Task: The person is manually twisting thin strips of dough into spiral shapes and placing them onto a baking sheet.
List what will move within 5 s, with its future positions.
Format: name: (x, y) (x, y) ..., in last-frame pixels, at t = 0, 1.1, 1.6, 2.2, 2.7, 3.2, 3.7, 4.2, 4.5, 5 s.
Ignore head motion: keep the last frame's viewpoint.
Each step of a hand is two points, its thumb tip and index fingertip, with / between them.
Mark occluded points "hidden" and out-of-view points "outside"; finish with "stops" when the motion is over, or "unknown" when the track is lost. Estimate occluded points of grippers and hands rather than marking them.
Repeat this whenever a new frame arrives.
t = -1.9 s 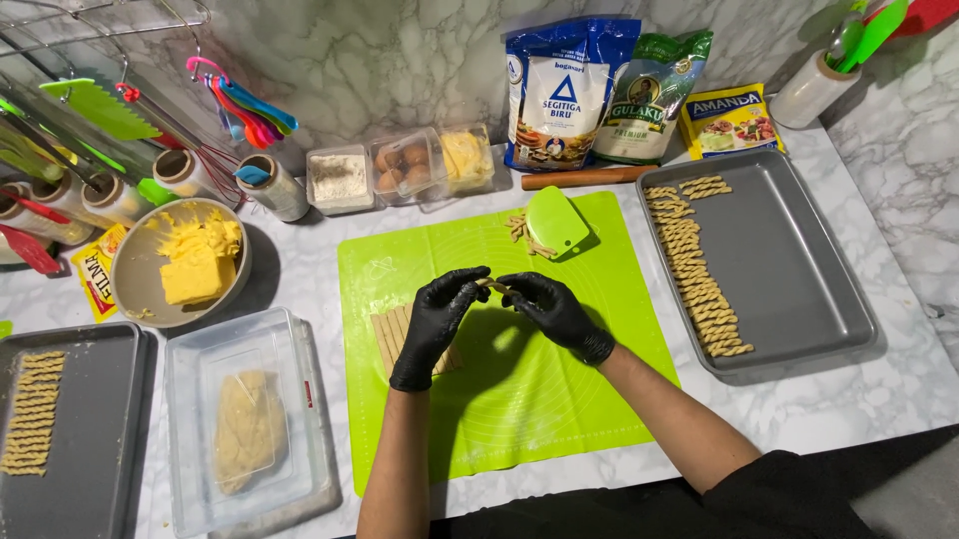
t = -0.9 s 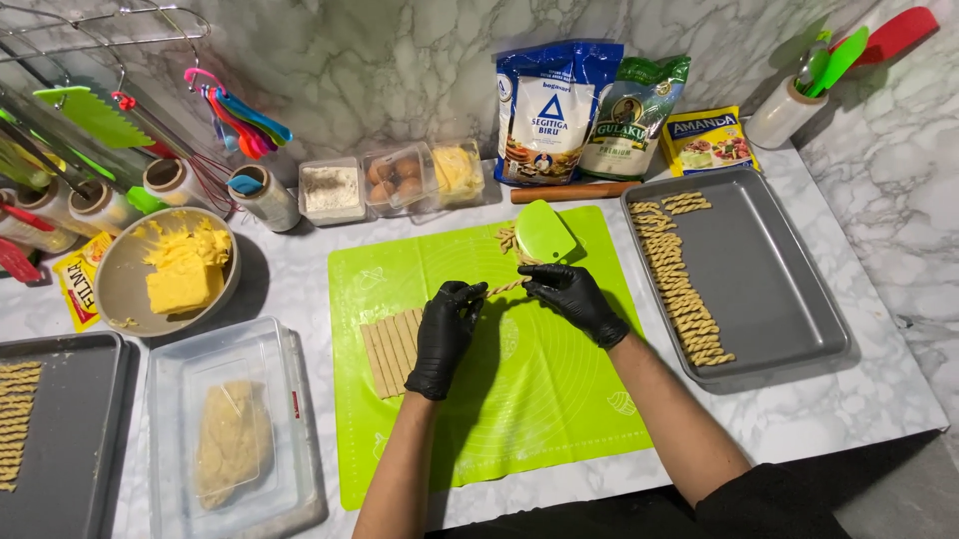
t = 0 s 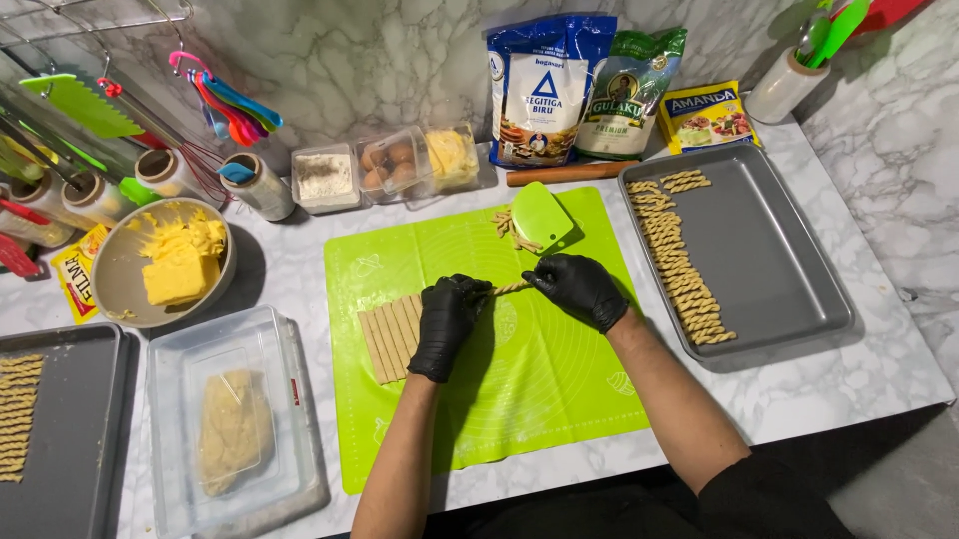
twisted dough strip: (509, 287) (513, 290) (514, 289) (514, 289) (513, 288) (504, 280) (510, 290) (512, 292) (603, 240) (684, 189)
green dough scraper: (541, 216) (541, 216) (537, 211) (511, 273) (516, 217) (541, 218) stops
left hand: (486, 298)/(492, 284) (490, 304)/(486, 301) (491, 304)/(488, 291) (488, 303)/(486, 300) (483, 294)/(479, 285) (501, 281)/(490, 275) (492, 296)/(492, 295) stops
right hand: (529, 277)/(538, 281) (532, 282)/(537, 277) (535, 222)/(548, 204) (505, 283)/(511, 262) (522, 226)/(534, 209) (499, 288)/(493, 268) (528, 286)/(523, 272) (524, 292)/(523, 282) (601, 241)/(598, 229) (703, 186)/(703, 177)

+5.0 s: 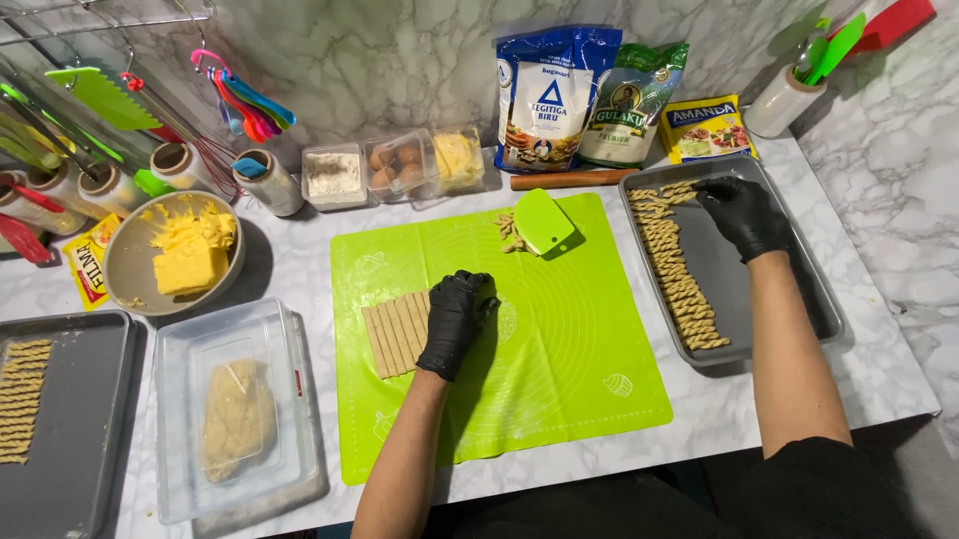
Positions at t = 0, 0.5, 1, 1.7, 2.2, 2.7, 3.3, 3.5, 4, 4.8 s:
dough strip: hidden hidden (439, 322) (441, 320) (453, 306) (520, 300) (509, 294) (501, 294) (496, 294) (507, 295)
left hand: (494, 301)/(487, 280) (494, 301)/(487, 280) (411, 282)/(416, 274) (430, 295)/(425, 291) (476, 313)/(472, 301) (472, 298)/(474, 280) (488, 300)/(488, 294) (472, 301)/(470, 296) (465, 304)/(462, 299) (471, 302)/(470, 298)
right hand: (701, 195)/(700, 186) (710, 200)/(714, 188) (598, 270)/(591, 260) (533, 307)/(529, 299) (499, 313)/(496, 289) (519, 303)/(516, 285) (517, 297)/(513, 279) (524, 289)/(517, 278) (523, 298)/(523, 285) (541, 293)/(539, 283)

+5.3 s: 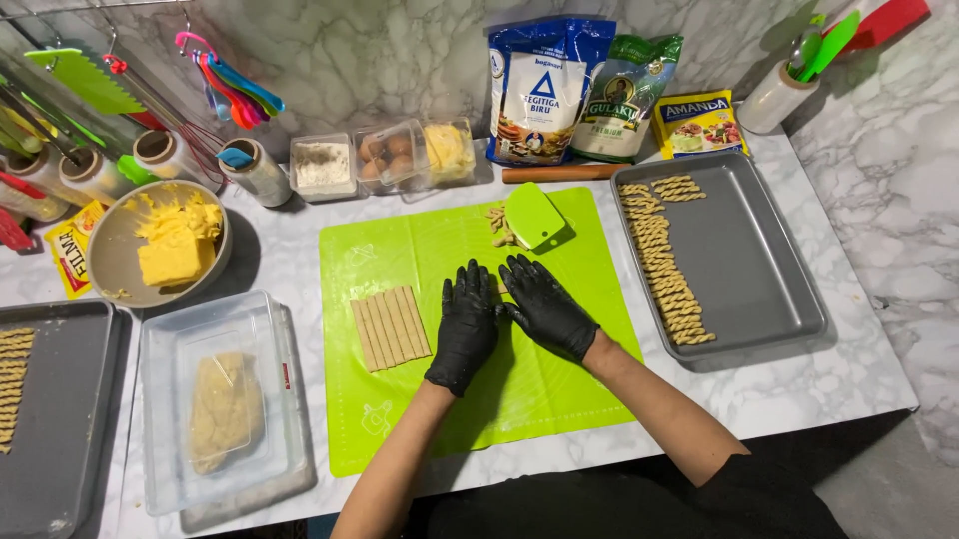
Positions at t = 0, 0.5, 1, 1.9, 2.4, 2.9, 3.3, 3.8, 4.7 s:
left hand: (501, 309)/(486, 272) (509, 353)/(489, 311) (501, 348)/(478, 306) (498, 319)/(485, 282) (498, 305)/(481, 269) (504, 323)/(488, 285) (495, 339)/(481, 301) (513, 336)/(499, 297) (444, 309)/(456, 273)
right hand: (504, 305)/(498, 271) (514, 342)/(507, 301) (516, 348)/(512, 301) (506, 324)/(496, 282) (500, 307)/(493, 267) (508, 333)/(491, 287) (508, 343)/(499, 301) (510, 350)/(497, 303) (533, 342)/(517, 313)

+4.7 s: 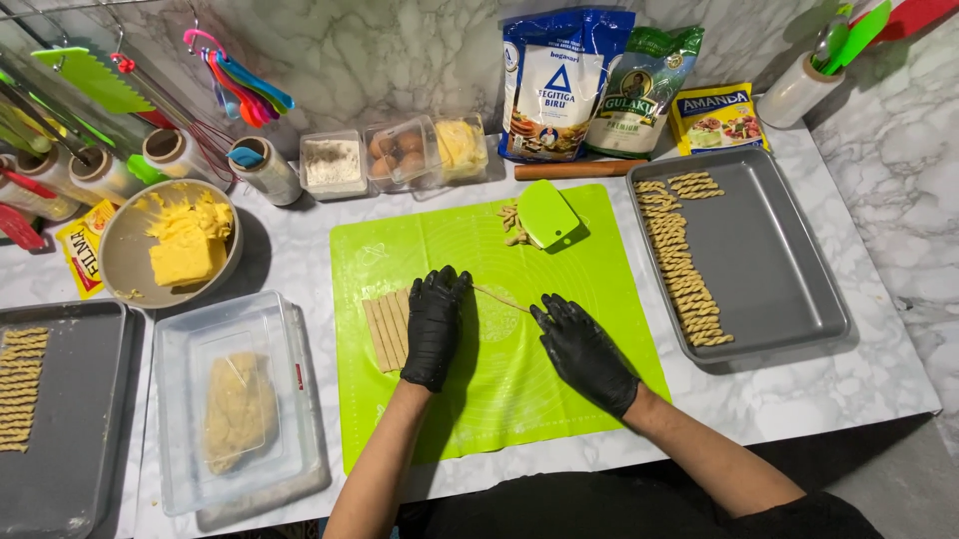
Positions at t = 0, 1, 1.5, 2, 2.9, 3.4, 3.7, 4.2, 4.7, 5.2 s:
dough strip: (501, 299) (501, 299) (511, 295) (510, 298) (514, 296) (514, 289) (490, 279) (506, 276) (501, 285) (492, 284)
left hand: (454, 306)/(466, 269) (445, 302)/(448, 277) (485, 339)/(466, 304) (450, 309)/(457, 282) (462, 292)/(464, 279) (513, 288)/(516, 278) (480, 261)/(486, 257) (485, 280)/(489, 274) (481, 282)/(489, 266) (471, 276)/(477, 268)
right hand: (545, 340)/(529, 311) (559, 320)/(549, 309) (562, 321)/(555, 285) (567, 292)/(566, 281) (561, 294)/(559, 283) (512, 284)/(517, 255) (486, 310)/(487, 261) (518, 270)/(515, 254) (514, 282)/(512, 268) (504, 280)/(503, 276)

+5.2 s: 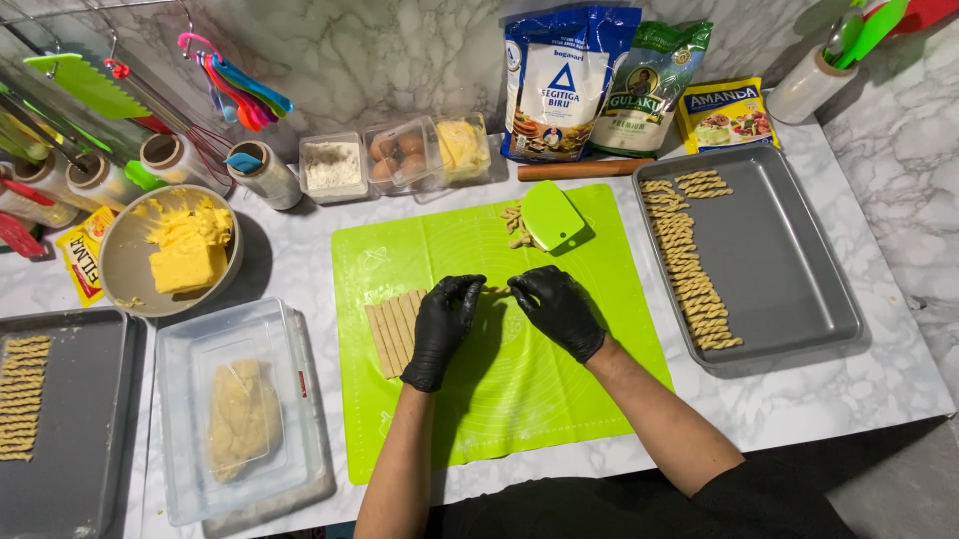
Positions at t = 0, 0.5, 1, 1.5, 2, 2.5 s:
left hand: (477, 283)/(483, 275) (485, 297)/(495, 280) (491, 299)/(492, 288) (491, 297)/(493, 291) (494, 298)/(490, 292) (486, 299)/(487, 295)
right hand: (510, 287)/(509, 282) (534, 278)/(526, 273) (523, 298)/(517, 278) (532, 288)/(530, 278) (535, 266)/(533, 246) (552, 231)/(563, 213)

